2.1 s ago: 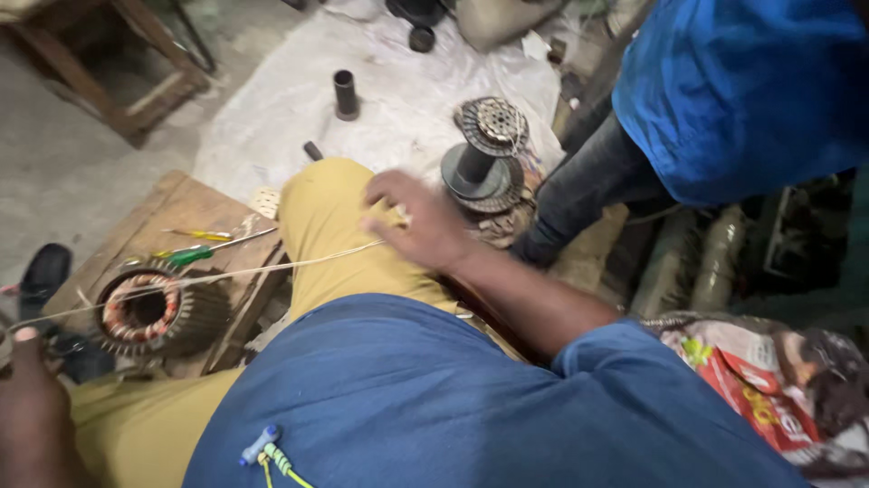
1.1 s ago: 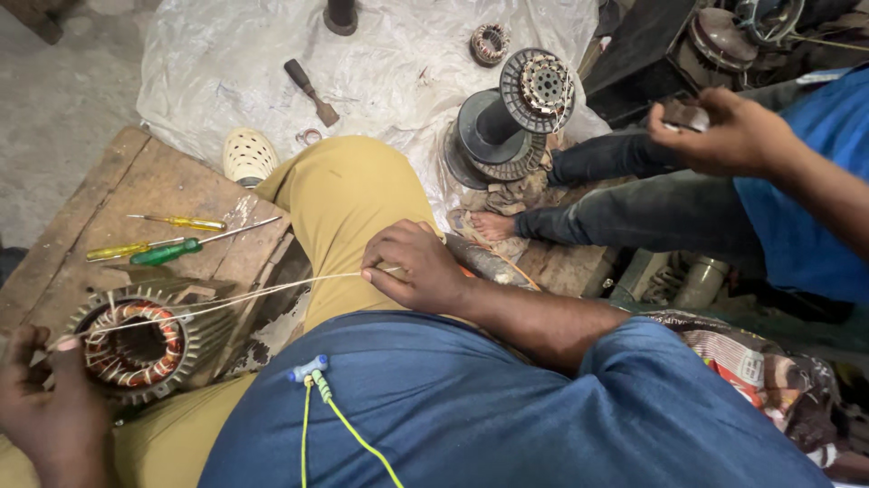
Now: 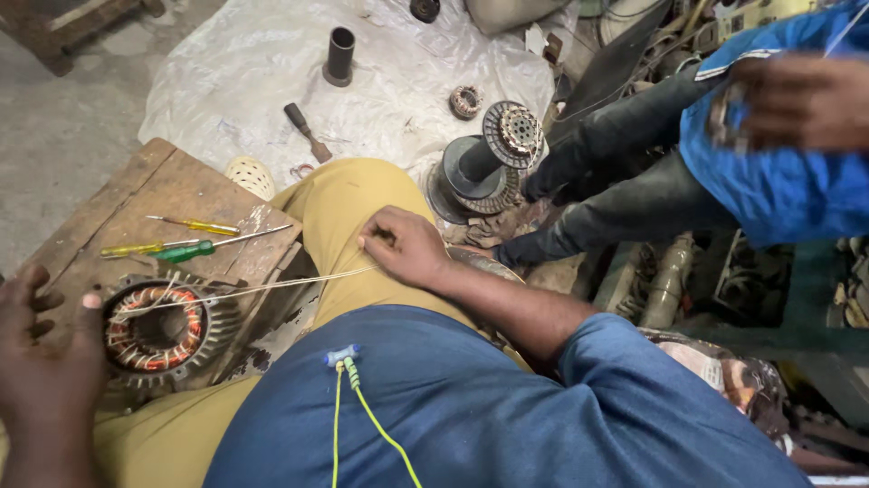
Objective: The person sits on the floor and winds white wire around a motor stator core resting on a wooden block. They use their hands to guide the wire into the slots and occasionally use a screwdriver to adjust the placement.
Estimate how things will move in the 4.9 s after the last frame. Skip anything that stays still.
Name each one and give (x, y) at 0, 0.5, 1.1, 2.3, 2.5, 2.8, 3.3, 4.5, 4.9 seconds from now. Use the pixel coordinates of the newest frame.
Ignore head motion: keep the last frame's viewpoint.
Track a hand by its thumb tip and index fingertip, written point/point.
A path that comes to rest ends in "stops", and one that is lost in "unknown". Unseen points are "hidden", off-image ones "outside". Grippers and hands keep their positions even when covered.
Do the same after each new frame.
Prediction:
white binding wire: (244, 291) (159, 303) (182, 309) (209, 305) (195, 309) (207, 306) stops
left hand: (97, 305)/(48, 281) (173, 330)/(132, 290) (159, 325)/(125, 300) (206, 327)/(209, 308) (206, 327)/(199, 307) (220, 334)/(214, 323) (181, 344)/(178, 331) (180, 322)/(196, 313) (142, 321)/(156, 318)
right hand: (359, 243)/(364, 237) (197, 358)/(169, 320) (211, 334)/(208, 328) (233, 295)/(212, 260) (234, 329)/(207, 307) (240, 326)/(229, 316) (241, 319)/(234, 308) (243, 330)/(238, 318) (247, 321)/(234, 311)

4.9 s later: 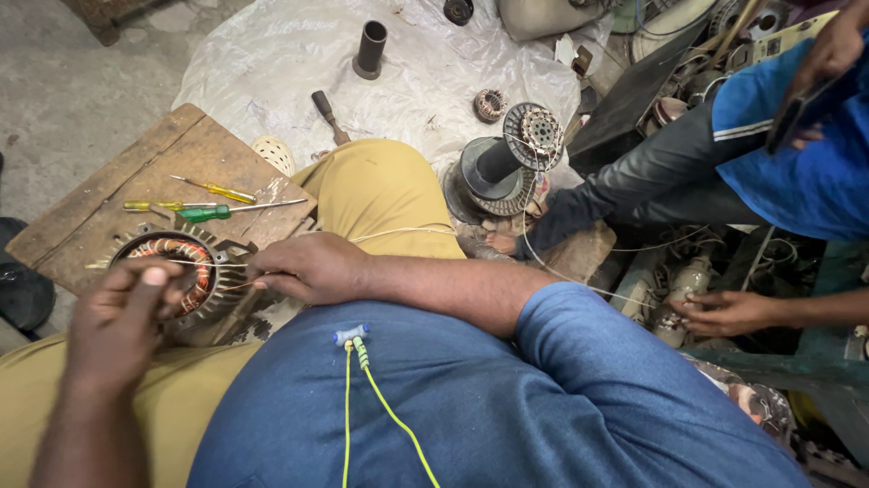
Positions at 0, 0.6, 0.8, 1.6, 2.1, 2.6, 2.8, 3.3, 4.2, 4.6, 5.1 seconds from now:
white binding wire: (227, 266) (235, 272) (240, 266) (220, 269) (224, 267) (227, 266) (222, 265) (231, 269) (249, 268) (251, 266) (253, 261)
left hand: (160, 275)/(174, 274) (97, 269)/(107, 275) (118, 268)/(129, 276) (195, 285)/(208, 280) (201, 286)/(215, 285) (73, 268)/(88, 273) (171, 281)/(180, 266) (213, 290)/(213, 277) (140, 273)/(128, 262) stops
right hand: (265, 288)/(253, 277) (265, 253)/(262, 193) (265, 281)/(271, 204) (251, 299)/(243, 286) (254, 302)/(245, 292) (264, 278)/(258, 269) (258, 278)/(255, 268) (261, 298)/(251, 290) (274, 349)/(261, 352) (276, 347)/(286, 347) (283, 357)/(267, 364)

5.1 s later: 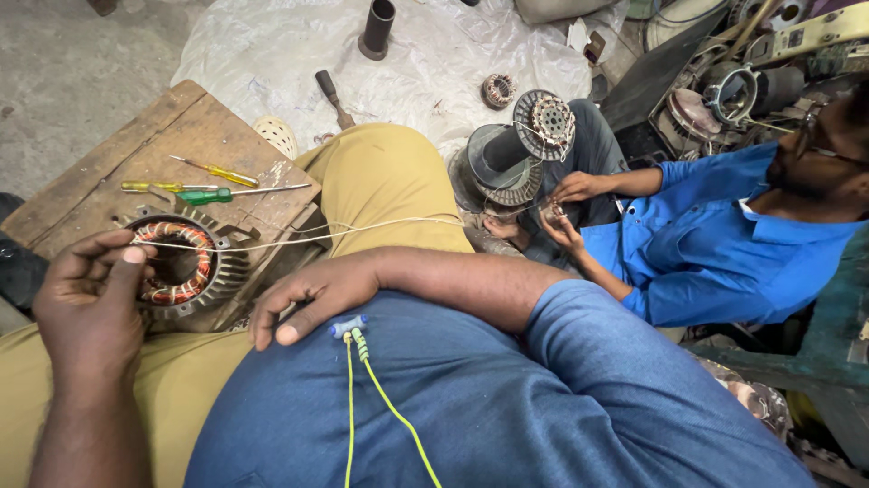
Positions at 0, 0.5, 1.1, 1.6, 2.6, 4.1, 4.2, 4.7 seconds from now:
white binding wire: (258, 245) (259, 247) (262, 249) (260, 247) (259, 245) (248, 263) (248, 262) (248, 254)
left hand: (137, 254)/(126, 243) (134, 255)/(121, 241) (133, 255)/(118, 240) (132, 253)/(120, 242) (136, 257)/(125, 243) (252, 279)/(243, 245) (251, 278)/(242, 245) (239, 278)/(232, 242)
right hand: (289, 343)/(272, 349) (291, 340)/(288, 341) (287, 337)/(295, 332) (279, 324)/(292, 322) (288, 337)/(282, 330) (271, 298)/(263, 275) (272, 299)/(268, 280) (277, 288)/(272, 273)

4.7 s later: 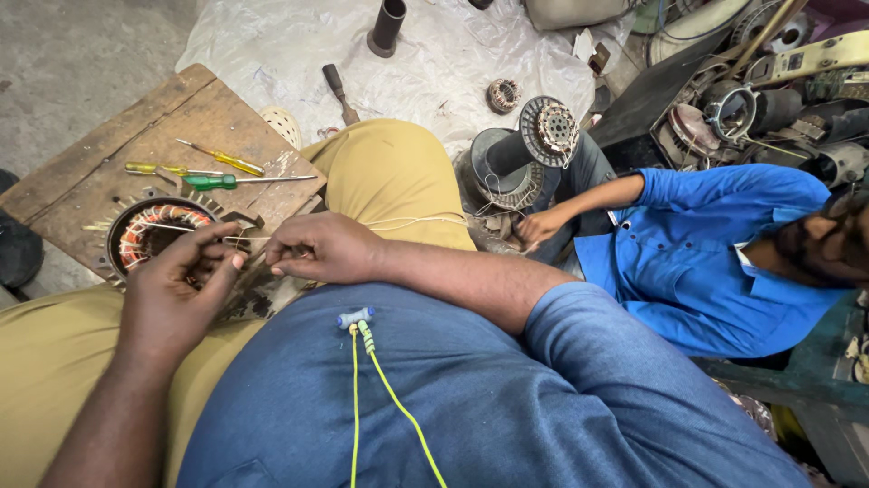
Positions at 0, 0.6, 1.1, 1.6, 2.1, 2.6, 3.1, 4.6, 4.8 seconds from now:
white binding wire: (250, 239) (251, 239) (253, 237) (240, 236) (218, 245) (193, 246) (271, 237) (213, 215) (201, 216)
left hand: (240, 263)/(233, 226) (235, 265)/(230, 240) (236, 264)/(238, 253) (233, 256)/(230, 246) (106, 222)/(86, 206) (97, 221)/(80, 209) (173, 258)/(109, 226) (119, 216)/(101, 214) (121, 215)/(102, 211)
right hand: (278, 275)/(274, 260) (281, 272)/(276, 258) (285, 273)/(276, 263) (282, 268)/(271, 256) (270, 263)/(264, 255) (229, 253)/(221, 246) (289, 207)/(289, 200) (284, 238)/(283, 230) (254, 259)/(242, 255)

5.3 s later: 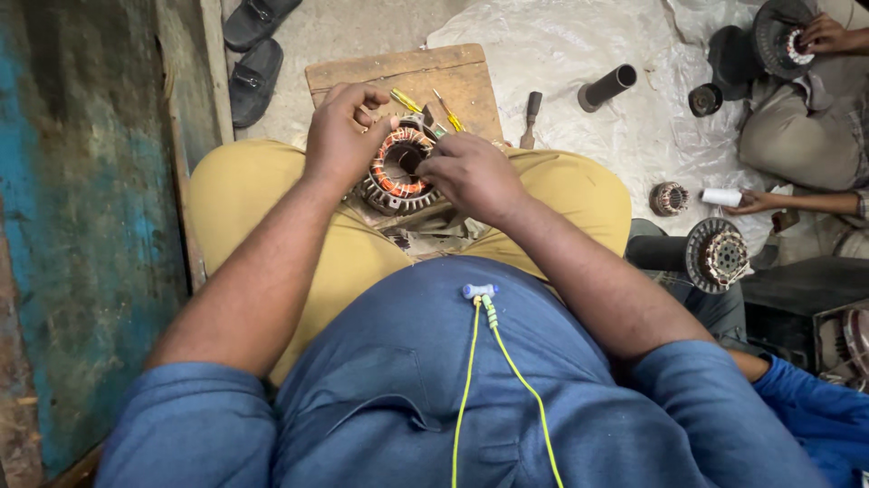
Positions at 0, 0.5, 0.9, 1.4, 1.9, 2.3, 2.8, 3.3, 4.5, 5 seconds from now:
white binding wire: (411, 130) (430, 182) (430, 162) (420, 154) (419, 152) (434, 157) (445, 149) (440, 133) (437, 125) (434, 124)
left hand: (391, 123)/(381, 104) (408, 157)/(399, 157) (401, 145)/(400, 139) (406, 136)/(403, 129) (405, 135)/(397, 127) (402, 133)/(391, 124) (384, 110)/(378, 104) stops
right hand: (430, 181)/(423, 174) (450, 196)/(439, 188) (460, 181)/(459, 173) (437, 173)/(438, 155) (439, 170)/(438, 161) (441, 170)/(443, 166) (438, 176)/(440, 170) (433, 168)/(437, 160) (422, 153)/(427, 141) (428, 152)/(434, 140)

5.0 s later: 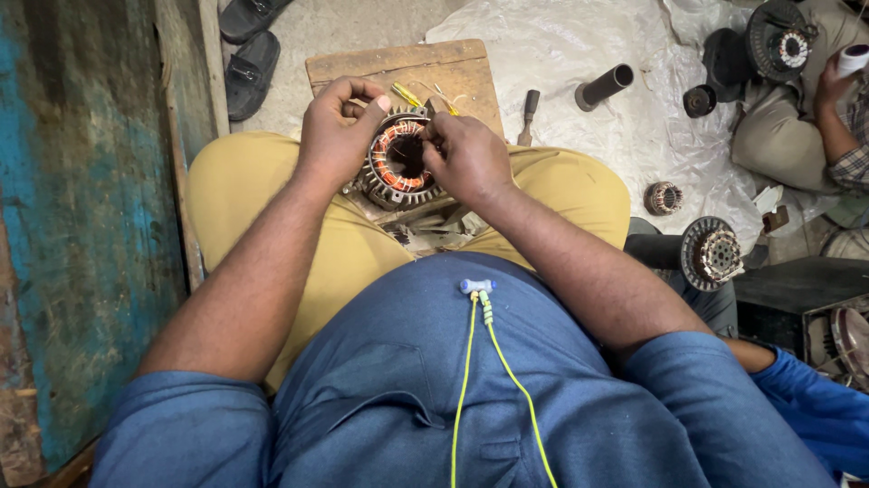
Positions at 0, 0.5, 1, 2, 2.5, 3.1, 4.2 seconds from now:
left hand: (386, 105)/(378, 100) (386, 105)/(379, 101) (386, 105)/(379, 100) (384, 105)/(377, 100) (384, 104)/(377, 100) (382, 105)/(373, 101) (390, 135)/(390, 127)
right hand: (428, 147)/(435, 135) (429, 140)/(437, 132) (427, 138)/(431, 131) (420, 149)/(427, 141) (414, 158)/(419, 153) (413, 169)/(412, 163) (408, 162)/(405, 161)

